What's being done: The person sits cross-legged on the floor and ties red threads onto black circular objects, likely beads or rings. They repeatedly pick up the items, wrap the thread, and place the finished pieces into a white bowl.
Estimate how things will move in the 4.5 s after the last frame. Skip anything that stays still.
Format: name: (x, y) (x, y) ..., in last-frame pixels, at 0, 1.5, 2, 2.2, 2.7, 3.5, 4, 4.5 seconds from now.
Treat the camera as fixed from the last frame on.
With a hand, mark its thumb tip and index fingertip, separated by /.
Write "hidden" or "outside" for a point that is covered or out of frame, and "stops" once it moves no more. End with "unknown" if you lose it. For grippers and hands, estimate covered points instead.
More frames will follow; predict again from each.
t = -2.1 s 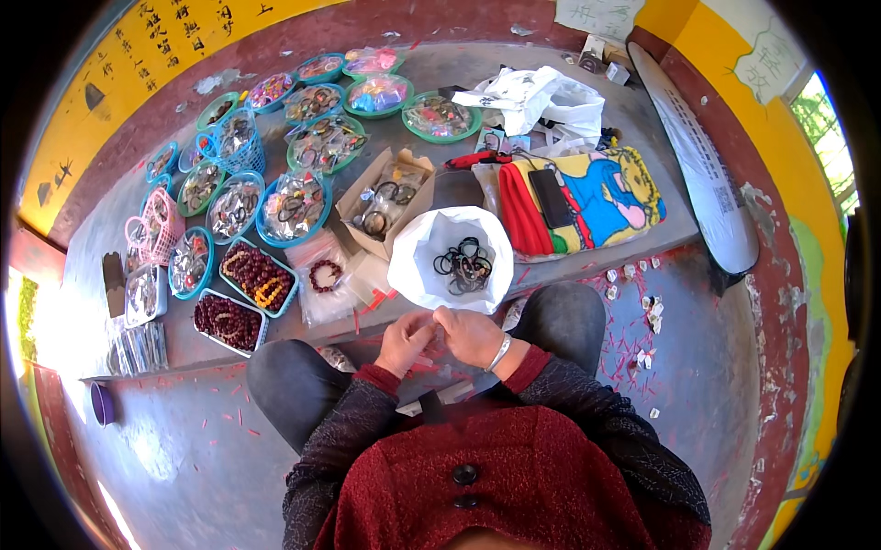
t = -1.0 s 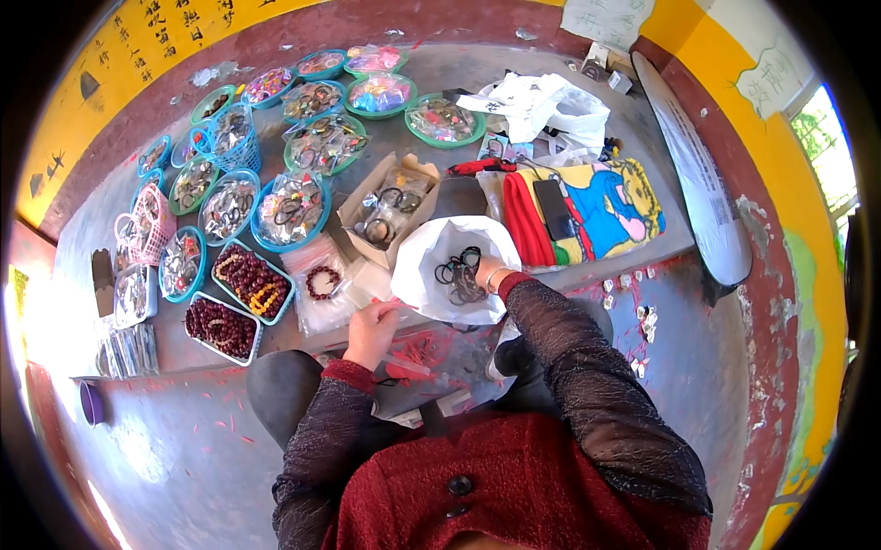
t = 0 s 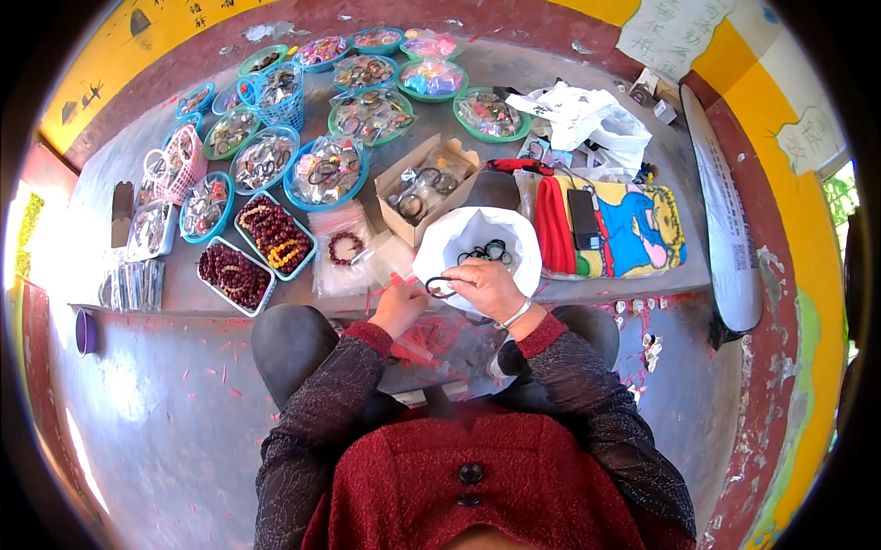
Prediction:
clear self-seal plastic bag: (418, 297) (432, 302) (434, 303) (436, 303) (435, 298) (437, 291) stops
red peel-off strip: hidden hidden hidden hidden (429, 280) (431, 271) (437, 264) (436, 265)
left hand: (423, 300)/(424, 303) (425, 296)/(437, 294) (429, 298)/(442, 298) (433, 294)/(444, 294) (426, 283)/(441, 284) (421, 278)/(439, 275) (423, 279)/(431, 274) (417, 275)/(427, 272)
right hand: (455, 285)/(446, 274) (454, 289)/(453, 279) (452, 290)/(445, 283) (448, 294)/(438, 281) (464, 283)/(440, 266) (446, 285)/(448, 278) (451, 276)/(447, 279) (461, 265)/(460, 264)

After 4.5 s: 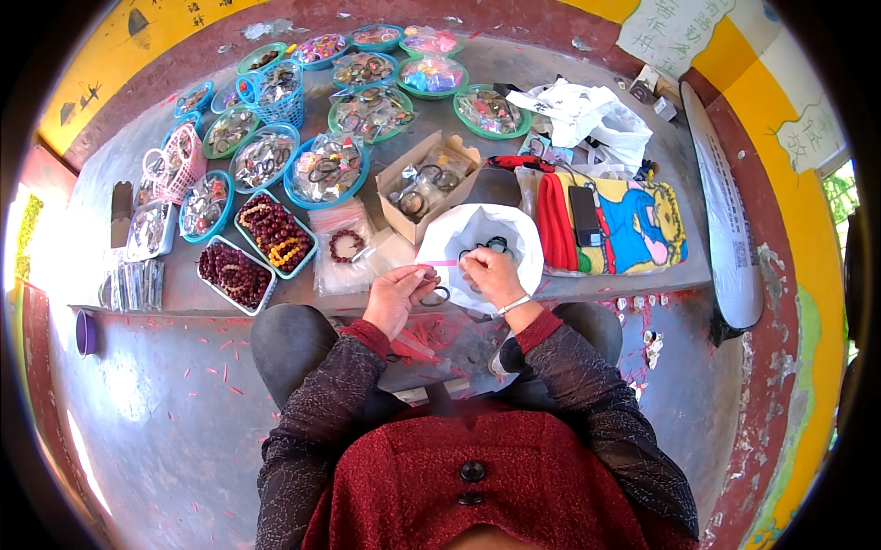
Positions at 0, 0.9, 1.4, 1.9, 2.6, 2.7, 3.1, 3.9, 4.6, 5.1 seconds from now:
red peel-off strip: (438, 263) hidden hidden hidden (441, 278) (442, 278) (440, 282) hidden hidden (485, 272)
left hand: (418, 272)/(429, 270) (441, 299)/(446, 293) (441, 304)/(444, 295) (439, 303)/(444, 294) (433, 285)/(440, 283) (434, 284)/(441, 282) (436, 288)/(439, 287) (438, 298)/(443, 290) (435, 287)/(440, 286) (420, 276)/(430, 275)
right hand: (463, 263)/(462, 262) (443, 292)/(443, 284) (440, 292)/(444, 288) (439, 294)/(441, 287) (450, 278)/(452, 277) (452, 278)/(453, 276) (449, 283)/(450, 281) (447, 287)/(450, 287) (456, 280)/(457, 277) (504, 268)/(503, 268)

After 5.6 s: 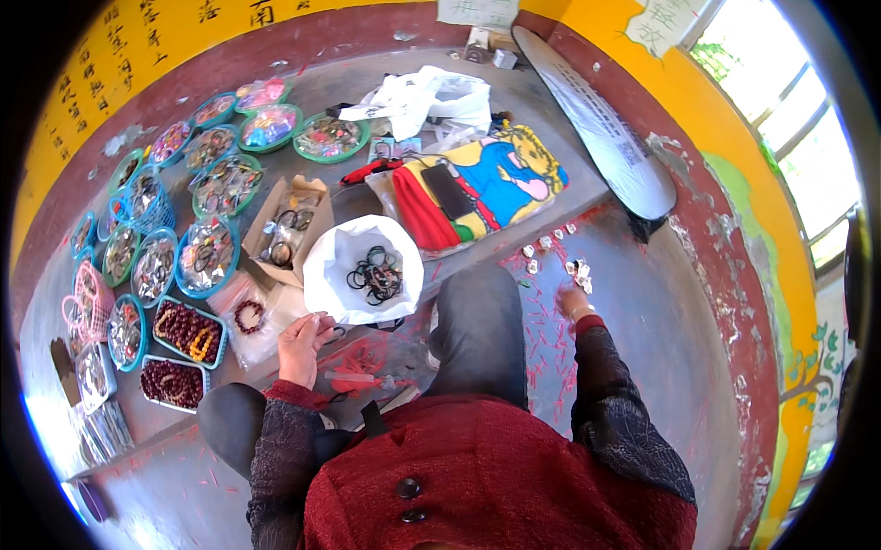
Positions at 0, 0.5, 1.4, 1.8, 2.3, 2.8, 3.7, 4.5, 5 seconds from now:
left hand: (309, 321)/(320, 319) (309, 325)/(320, 323) (307, 320)/(317, 311) (319, 324)/(325, 319) (315, 324)/(323, 316) (311, 321)/(322, 316) (326, 324)/(334, 320) (314, 322)/(321, 313) (334, 331)/(336, 326)
right hand: (554, 300)/(557, 298) (553, 265)/(547, 267) (338, 313)/(338, 312) (339, 315)/(337, 315) (344, 312)/(332, 312) (347, 312)/(334, 314) (337, 319)/(340, 318) (342, 304)/(343, 306) (338, 319)/(339, 317)

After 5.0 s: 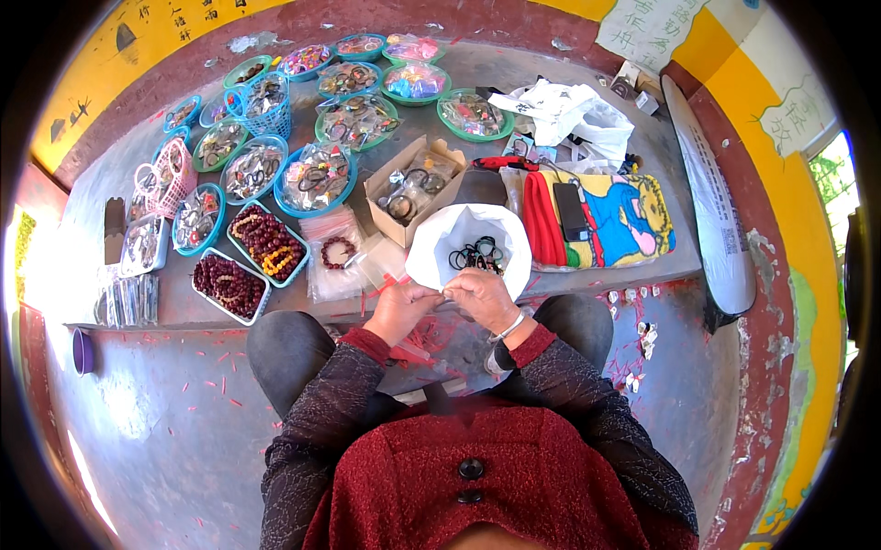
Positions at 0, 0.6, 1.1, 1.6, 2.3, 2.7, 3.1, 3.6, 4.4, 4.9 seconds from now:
clear self-seal plastic bag: (443, 302) (443, 299) (429, 292) (431, 294) (428, 288) (449, 255) (426, 191) (419, 180) stops
black hair tie with charm: (446, 305) (444, 304) (432, 292) (431, 294) (427, 286) (447, 254) (423, 194) (418, 178) stops
left hand: (436, 301)/(439, 297) (423, 287)/(429, 288) (397, 270)/(406, 273) (415, 282)/(423, 280) (410, 278)/(415, 274) (408, 278)/(413, 269) (409, 281)/(415, 275) (419, 288)/(427, 285) (348, 286)/(346, 285) (356, 277)/(355, 277)
right hand: (449, 292)/(450, 291) (457, 278)/(452, 281) (454, 280)/(450, 290) (449, 292)/(449, 299) (440, 298)/(439, 303) (465, 264)/(461, 267) (447, 203)/(445, 209) (456, 267)/(452, 278) (476, 283)/(470, 289) (462, 294)/(458, 300)

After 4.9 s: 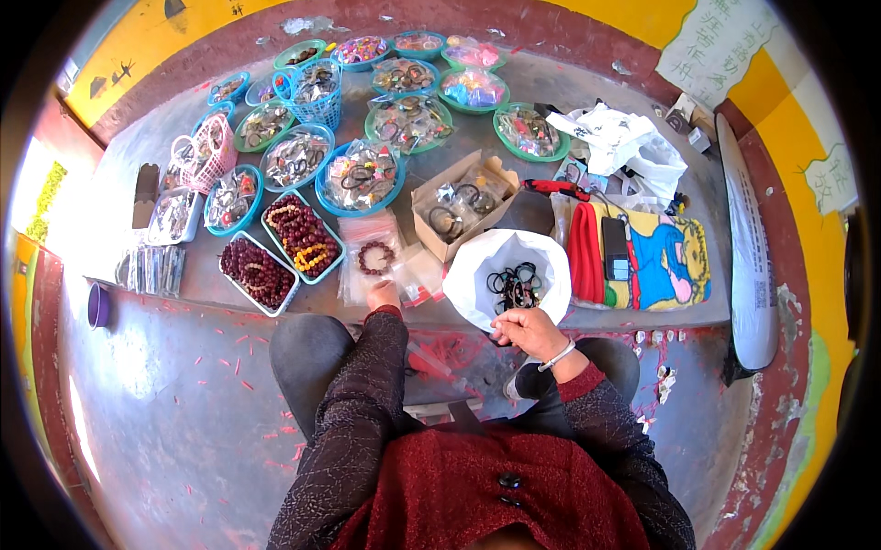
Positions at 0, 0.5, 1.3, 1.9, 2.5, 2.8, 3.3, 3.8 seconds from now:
clear plastic bag with red strip: hidden hidden (411, 261) (405, 257) (428, 257) (486, 275) (498, 295) (492, 314)
left hand: (392, 281)/(390, 281) (388, 275)/(385, 276) (397, 249)/(397, 248) (391, 241)/(390, 240) (412, 238)/(416, 240) (452, 278)/(462, 271) (476, 321)/(466, 281) (479, 331)/(482, 304)
right hand: (499, 324)/(494, 329) (506, 318)/(502, 321) (511, 290)/(501, 296) (499, 303)/(490, 311) (495, 303)/(488, 309) (495, 300)/(484, 291) (503, 331)/(508, 324) (503, 355)/(504, 346)

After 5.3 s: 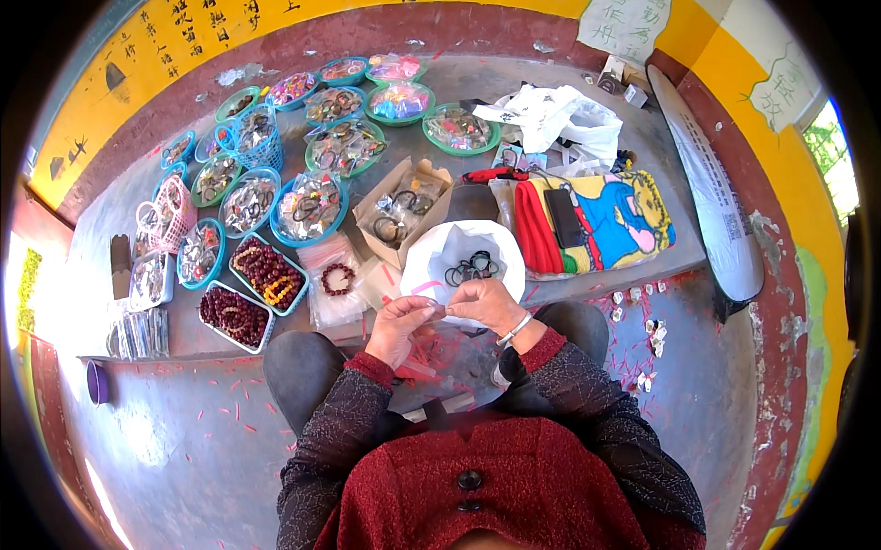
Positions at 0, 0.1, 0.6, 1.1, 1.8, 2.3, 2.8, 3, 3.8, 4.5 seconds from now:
clear plastic bag with red strip: (428, 297) (428, 302) (427, 319) (429, 321) (428, 326) (408, 316) (417, 321) (417, 322) (418, 315) (417, 314)
black hair tie with bead: hidden hidden hidden hidden hidden hidden hidden hidden (456, 263) (434, 297)
left hand: (426, 310)/(430, 304) (425, 309)/(431, 303) (420, 316)/(429, 309) (426, 320)/(432, 316) (416, 319)/(424, 317) (404, 314)/(414, 313) stops
right hand: (449, 312)/(452, 309) (448, 316)/(451, 311) (448, 312)/(448, 299) (442, 332)/(441, 325) (439, 338)/(436, 333) (486, 247)/(480, 244) (485, 276)/(487, 271) (484, 277)/(486, 272) (464, 268)/(461, 267) (440, 295)/(434, 294)

